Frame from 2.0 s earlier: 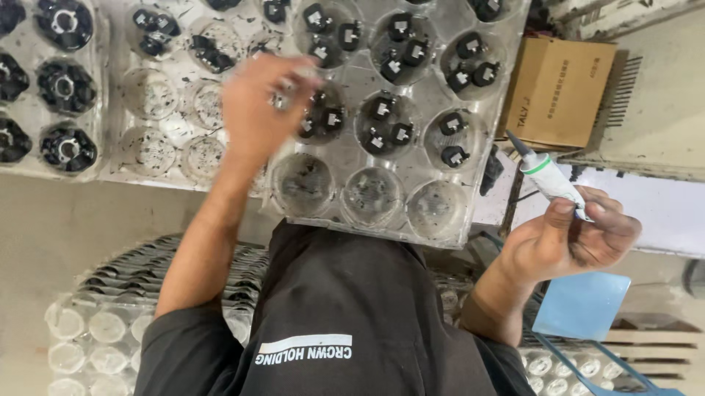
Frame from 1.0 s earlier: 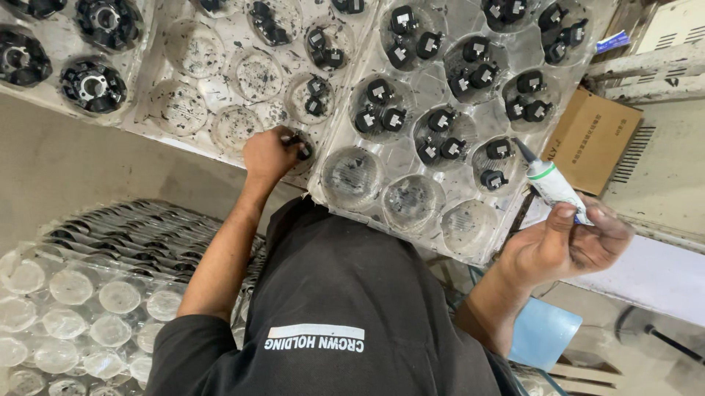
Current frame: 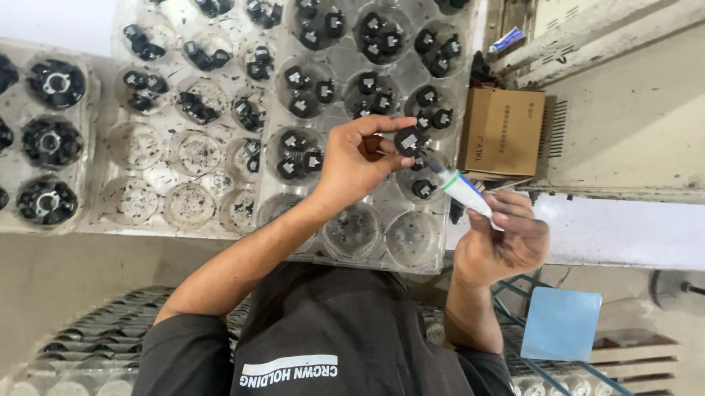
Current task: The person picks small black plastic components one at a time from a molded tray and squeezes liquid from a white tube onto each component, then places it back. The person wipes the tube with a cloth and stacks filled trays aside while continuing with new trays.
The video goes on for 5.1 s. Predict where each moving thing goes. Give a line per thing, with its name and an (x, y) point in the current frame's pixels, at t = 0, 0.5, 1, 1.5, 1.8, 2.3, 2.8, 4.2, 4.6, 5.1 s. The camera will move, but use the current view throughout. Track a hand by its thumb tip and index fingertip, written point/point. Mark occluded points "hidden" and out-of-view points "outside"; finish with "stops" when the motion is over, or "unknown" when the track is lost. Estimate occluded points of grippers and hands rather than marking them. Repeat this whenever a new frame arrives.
white glue tube: (463, 191) (462, 186) (446, 190) (439, 196) (436, 201) (434, 206) (432, 207) (533, 221) (523, 219) (453, 206)
small black plastic component: (410, 141) (405, 138) (399, 148) (394, 151) (392, 155) (399, 179) (393, 181) (415, 187) stops
left hand: (406, 157)/(412, 122) (409, 156)/(415, 116) (397, 169)/(403, 128) (395, 175)/(394, 136) (394, 177)/(391, 139) (390, 194)/(397, 170) (382, 194)/(394, 174) (427, 200)/(416, 187) (409, 183)/(394, 160) (230, 209)/(221, 198)
right hand: (470, 205)/(501, 217) (472, 197)/(498, 210) (458, 198)/(482, 213) (450, 204)/(472, 221) (449, 208)/(469, 223) (445, 215)/(471, 230) (444, 216)/(468, 231) (545, 234)/(564, 248) (536, 232)/(557, 245) (465, 216)/(486, 225)

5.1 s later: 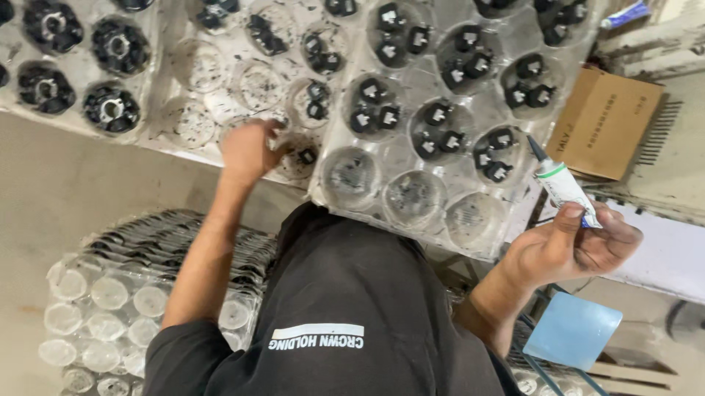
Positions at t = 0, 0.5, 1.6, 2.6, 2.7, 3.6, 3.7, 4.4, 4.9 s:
white glue tube: (563, 188) (491, 187) (405, 243) (401, 223) (400, 221) (414, 184) (416, 181) (457, 163) (449, 159)
small black plastic component: (307, 156) (291, 161) (344, 192) (346, 170) (348, 170) (369, 166) (370, 164) (338, 162) (337, 161)
left hand: (291, 144)/(282, 129) (298, 161)/(292, 150) (338, 205)/(340, 171) (338, 186)/(336, 147) (342, 188)/(339, 145) (350, 171)/(365, 145) (350, 165)/(366, 141) (328, 170)/(332, 143) (328, 176)/(326, 141)
right hand: (576, 203)/(601, 219) (504, 205)/(529, 216) (422, 254)/(451, 273) (412, 231)/(435, 252) (412, 227)/(435, 249) (427, 195)/(453, 210) (428, 192)/(455, 206) (469, 171)/(503, 187) (462, 170)/(495, 188)

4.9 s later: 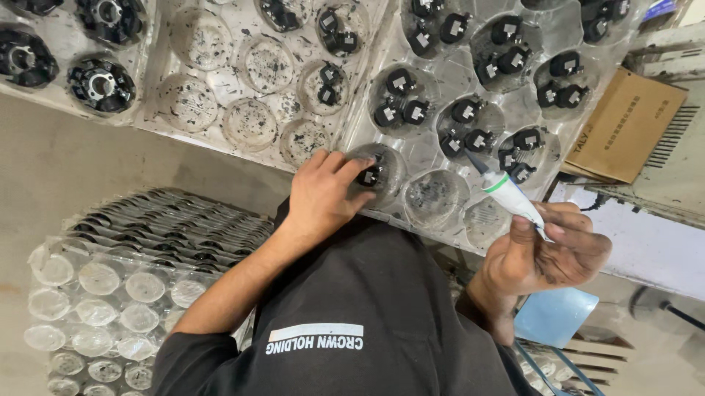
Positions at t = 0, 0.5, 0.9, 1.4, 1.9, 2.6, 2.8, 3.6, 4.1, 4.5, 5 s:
white glue tube: (510, 197) (499, 205) (522, 207) (476, 234) (455, 264) (449, 262) (451, 264) (466, 264) (461, 252) (462, 250) (531, 263)
small black plastic component: (327, 96) (321, 93) (304, 98) (352, 181) (393, 198) (392, 200) (393, 201) (404, 218) (405, 213) (401, 214) (372, 214)
left hand: (368, 197)/(369, 162) (329, 104)/(301, 100) (311, 104)/(305, 86) (393, 198)/(374, 182) (392, 220)/(396, 197) (390, 226)/(400, 188) (390, 225)/(401, 187) (398, 242)/(409, 202) (396, 231)/(413, 199) (392, 231)/(406, 206) (381, 226)/(358, 209)
right hand: (525, 211)/(559, 232) (511, 220)/(541, 245) (536, 226)/(562, 235) (485, 248)/(513, 257) (470, 277)/(500, 298) (459, 270)/(488, 296) (462, 272)/(489, 296) (478, 279)/(508, 303) (473, 262)/(501, 286) (485, 259)/(511, 282) (546, 279)/(577, 305)

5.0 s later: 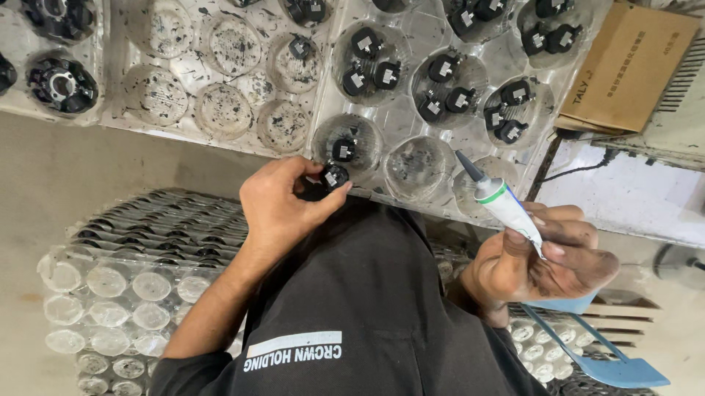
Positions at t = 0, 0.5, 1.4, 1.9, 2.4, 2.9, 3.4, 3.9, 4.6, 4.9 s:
white glue tube: (504, 206) (526, 203) (530, 201) (538, 204) (511, 213) (508, 212) (597, 251) (696, 368) outside outside
small black plastic component: (334, 176) (350, 172) (352, 170) (353, 169) (353, 169) (330, 166) (322, 138) (322, 138) hidden hidden
left hand: (342, 187)/(315, 170) (363, 178)/(331, 177) (375, 145)/(354, 131) (336, 134)/(320, 112) (341, 175)/(331, 148) (350, 179)/(347, 162) (489, 192)/(488, 184) (654, 302)/(654, 300) outside outside
right hand: (521, 222)/(561, 249) (540, 220)/(579, 243) (546, 218)/(579, 238) (552, 222)/(584, 243) (526, 233)/(553, 253) (520, 230)/(546, 252) (605, 269)/(629, 282) (701, 383)/outside outside outside

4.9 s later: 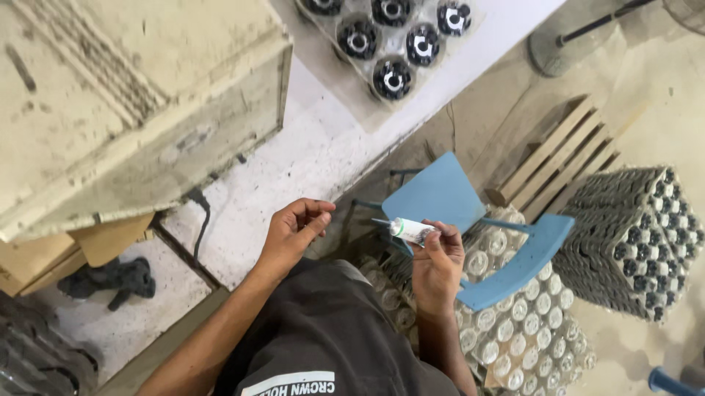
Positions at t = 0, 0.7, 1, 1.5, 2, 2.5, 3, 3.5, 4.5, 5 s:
white glue tube: (409, 230) (428, 61) outside outside outside outside outside outside (282, 291) outside
clear tray of round black stators: (386, 38) (386, 38) (386, 38) (386, 38) outside outside outside outside stops
left hand: (326, 214)/(332, 209) (335, 141)/(334, 132) (410, 52)/(404, 44) outside outside outside outside outside (284, 386)/(277, 385) outside
right hand: (436, 233)/(439, 225) (455, 59)/(462, 49) outside outside outside outside outside outside (291, 284)/(287, 267) (45, 393)/(23, 383)

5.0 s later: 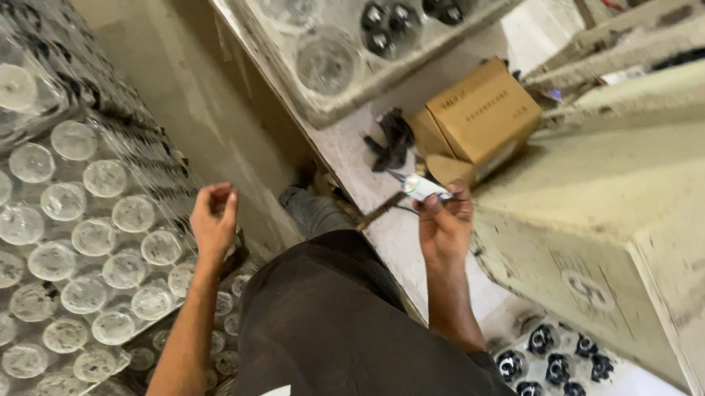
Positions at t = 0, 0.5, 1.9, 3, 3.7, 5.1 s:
white glue tube: (425, 189) (452, 49) outside outside outside outside
left hand: (233, 190)/(228, 183) outside outside outside outside outside
right hand: (433, 196)/(449, 188) (461, 57)/(481, 51) outside outside outside outside

